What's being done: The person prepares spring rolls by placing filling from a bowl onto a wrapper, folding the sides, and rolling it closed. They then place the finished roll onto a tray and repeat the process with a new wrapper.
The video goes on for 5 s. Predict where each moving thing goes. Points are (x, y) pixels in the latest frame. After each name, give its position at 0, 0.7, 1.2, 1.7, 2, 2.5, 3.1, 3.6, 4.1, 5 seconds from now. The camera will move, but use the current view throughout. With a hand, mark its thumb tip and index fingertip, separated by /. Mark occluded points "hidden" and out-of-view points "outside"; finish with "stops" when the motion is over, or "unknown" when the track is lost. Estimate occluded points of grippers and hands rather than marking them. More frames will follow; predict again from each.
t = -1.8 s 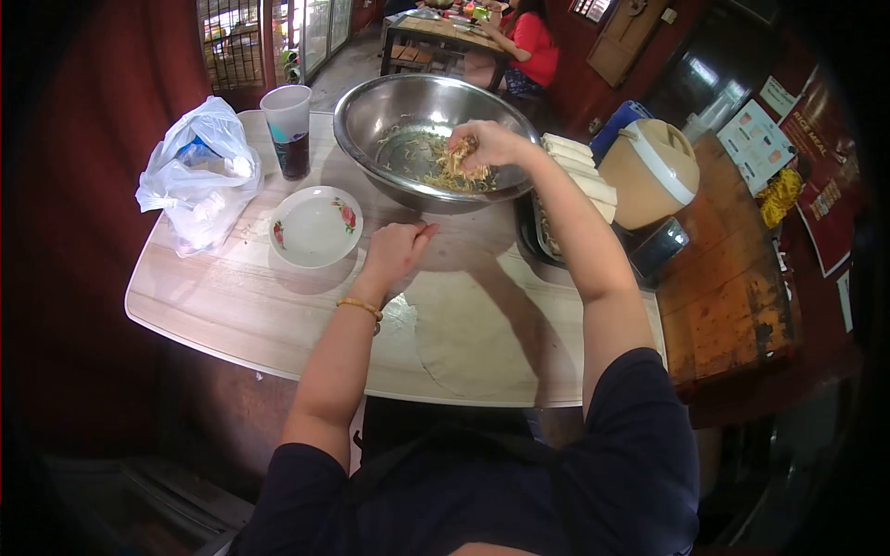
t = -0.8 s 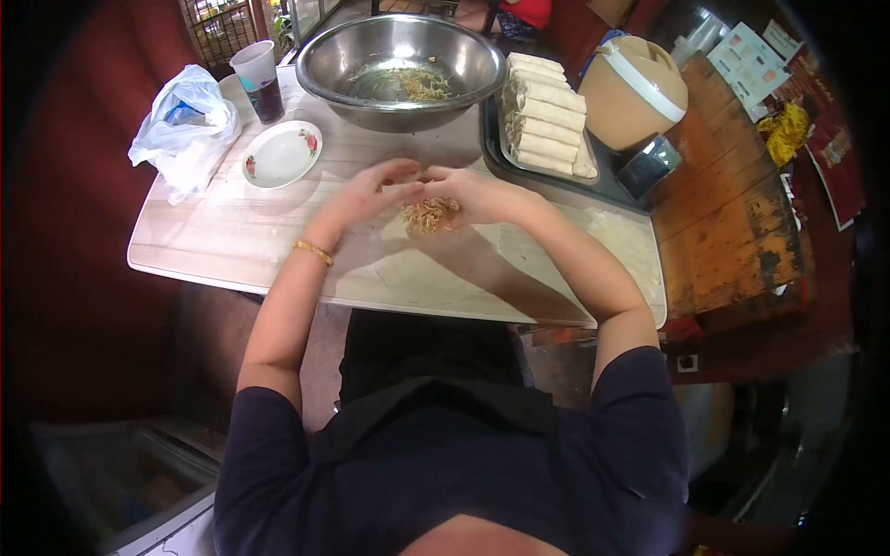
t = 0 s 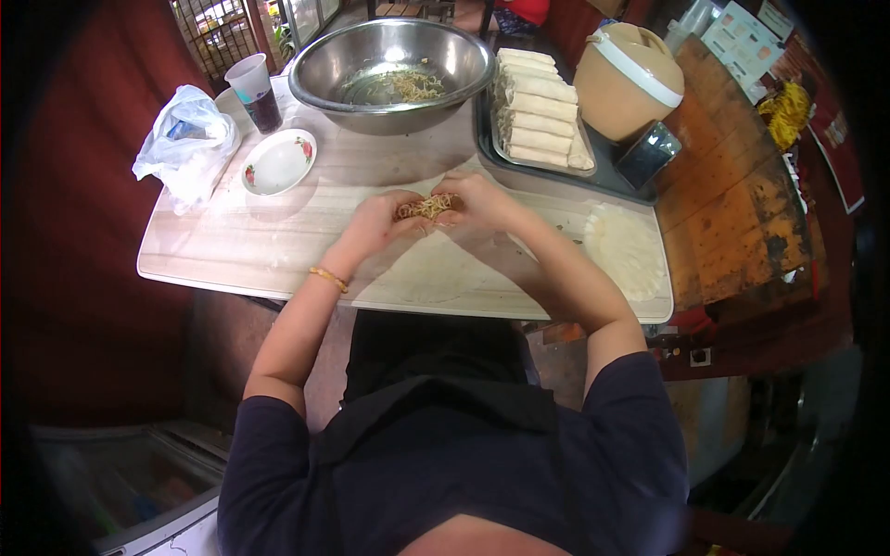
left hand: (421, 223)/(418, 195) (389, 157)/(392, 150) (377, 163)/(378, 159) (386, 172)/(381, 165) (424, 229)/(422, 184) (414, 222)/(407, 162) (435, 229)/(431, 171) (426, 224)/(424, 170) (420, 202)/(424, 179) (410, 194)/(413, 183)
right hand: (442, 224)/(437, 193) (436, 200)/(429, 193) (430, 124)/(423, 115) (418, 100)/(419, 89) (445, 228)/(425, 192) (423, 222)/(414, 202) (448, 226)/(440, 197) (447, 222)/(437, 194) (443, 202)/(437, 194) (424, 52)/(420, 44)

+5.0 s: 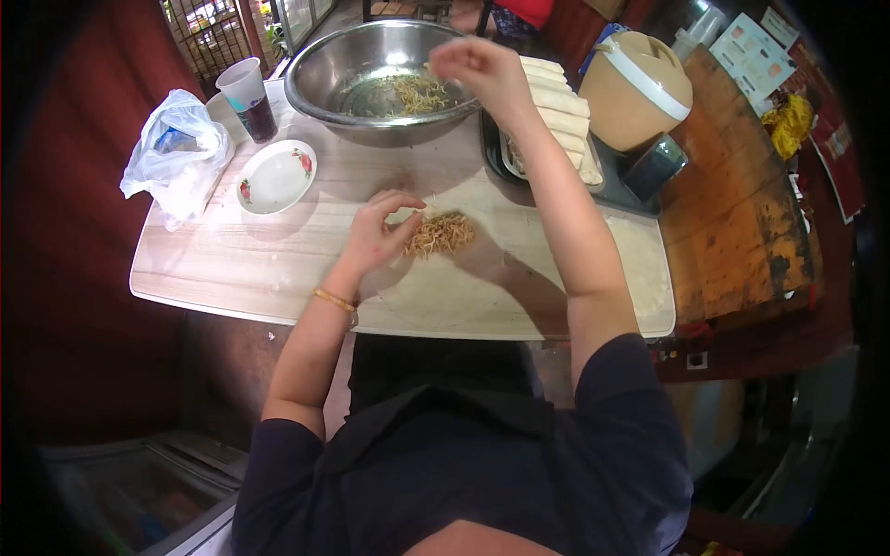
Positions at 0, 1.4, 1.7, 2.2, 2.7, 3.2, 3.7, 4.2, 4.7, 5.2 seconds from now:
left hand: (420, 216)/(422, 203) (425, 225)/(415, 219) (430, 242)/(427, 204) (432, 251)/(430, 204) (444, 251)/(438, 204) (457, 247)/(460, 197) (438, 255)/(435, 196) (435, 250)/(433, 194) (365, 203)/(354, 198) (374, 186)/(365, 180)
right hand: (438, 63)/(434, 54) (432, 227)/(429, 218) (448, 240)/(441, 222) (450, 242)/(440, 213) (455, 247)/(447, 215) (466, 245)/(462, 215) (460, 251)/(452, 211) (453, 239)/(446, 205) (480, 193)/(493, 193) (471, 184)/(476, 180)

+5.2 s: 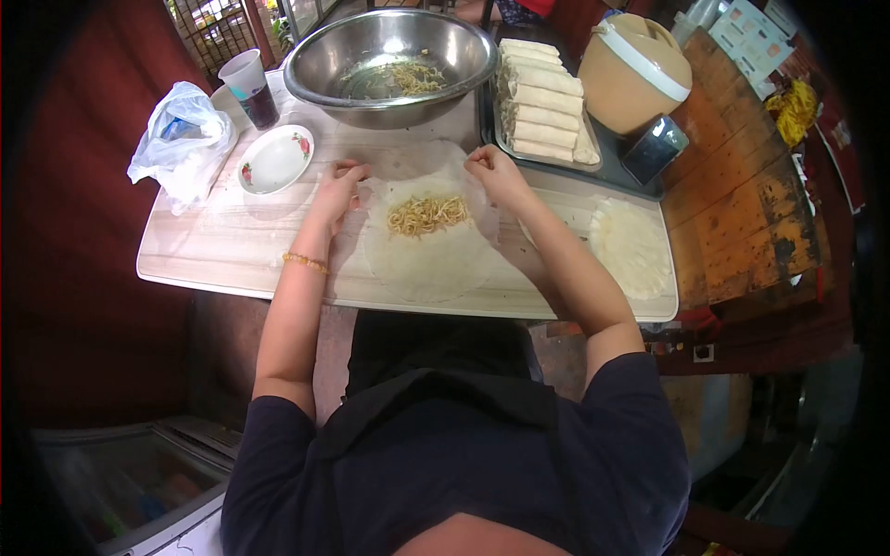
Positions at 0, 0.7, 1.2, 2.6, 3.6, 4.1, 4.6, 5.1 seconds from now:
thin round spring roll wrapper: (426, 225) (427, 230) (430, 225) (435, 226) (423, 200) (420, 199) stops
left hand: (367, 165)/(360, 161) (380, 203)/(366, 191) (401, 189)/(387, 164) (401, 245)/(404, 225) (408, 220)/(405, 201) (407, 195)/(398, 162) (408, 206)/(394, 171) (424, 239)/(419, 183)
right hand: (465, 163)/(470, 159) (464, 188)/(475, 182) (445, 183)/(455, 189) (475, 241)/(472, 224) (443, 200)/(450, 197) (428, 186)/(428, 161) (434, 208)/(427, 187) (443, 221)/(437, 210)

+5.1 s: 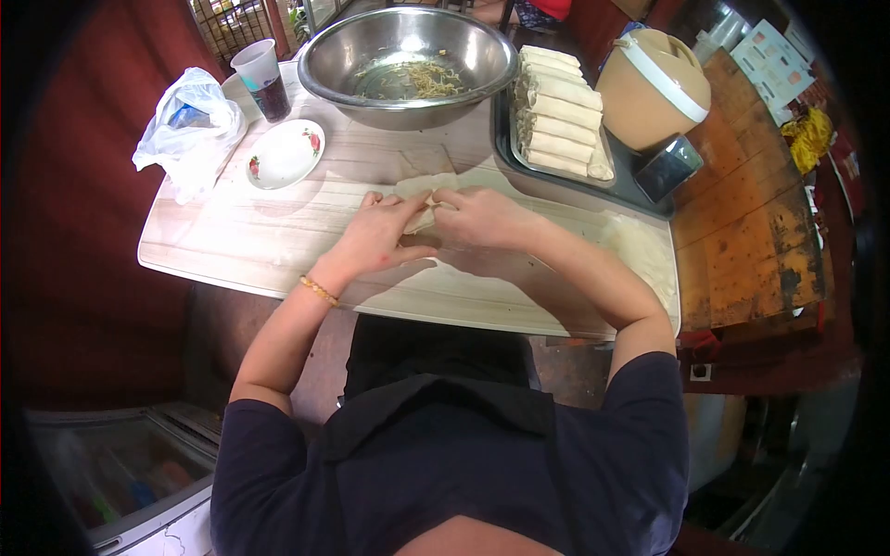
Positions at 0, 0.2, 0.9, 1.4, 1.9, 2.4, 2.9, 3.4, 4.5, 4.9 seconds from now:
thin round spring roll wrapper: (427, 207) (430, 202) (433, 201) (432, 193) (435, 184) (436, 189) (431, 188) (431, 178) (414, 158) (331, 162)
left hand: (432, 248)/(431, 190) (432, 216)/(428, 200) (422, 198)/(421, 185) (433, 227)/(435, 197) (428, 211)/(434, 189) (426, 196)/(428, 178) (422, 183)/(418, 177) (418, 191)/(413, 173) (265, 241)/(244, 211) (257, 239)/(238, 216)
right hand: (453, 230)/(447, 218) (446, 214)/(450, 204) (434, 191)/(442, 188) (446, 203)/(443, 187) (446, 209)/(442, 188) (446, 194)/(443, 182) (443, 180)/(445, 170) (451, 184)/(449, 174) (418, 168)/(423, 145) (330, 173)/(352, 156)

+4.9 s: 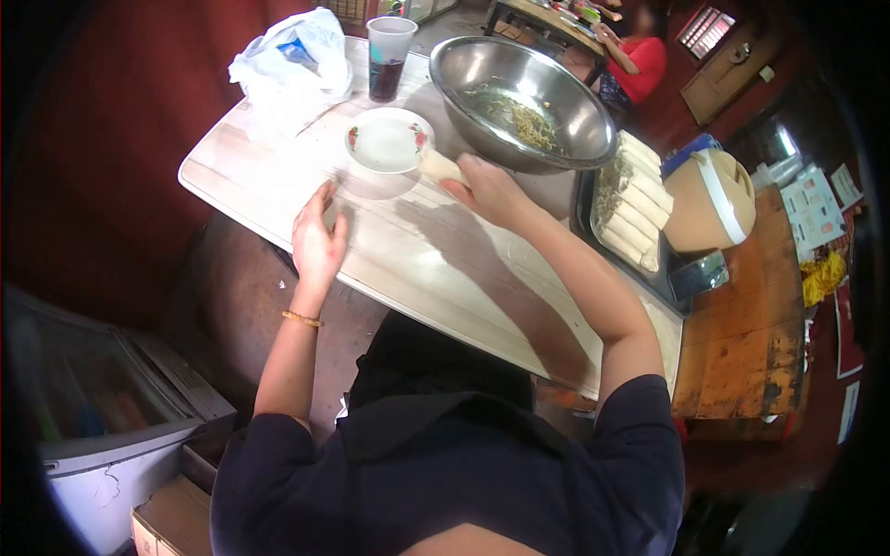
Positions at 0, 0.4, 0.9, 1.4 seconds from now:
thin round spring roll wrapper: (446, 170) (383, 124) (386, 122) (499, 255)
left hand: (339, 211)/(327, 180) (339, 211)/(328, 185) (339, 210)/(330, 184) (445, 261)/(456, 239)
right hand: (444, 180)/(466, 173) (376, 129)/(402, 126) (382, 129)/(403, 121) (508, 264)/(519, 251)

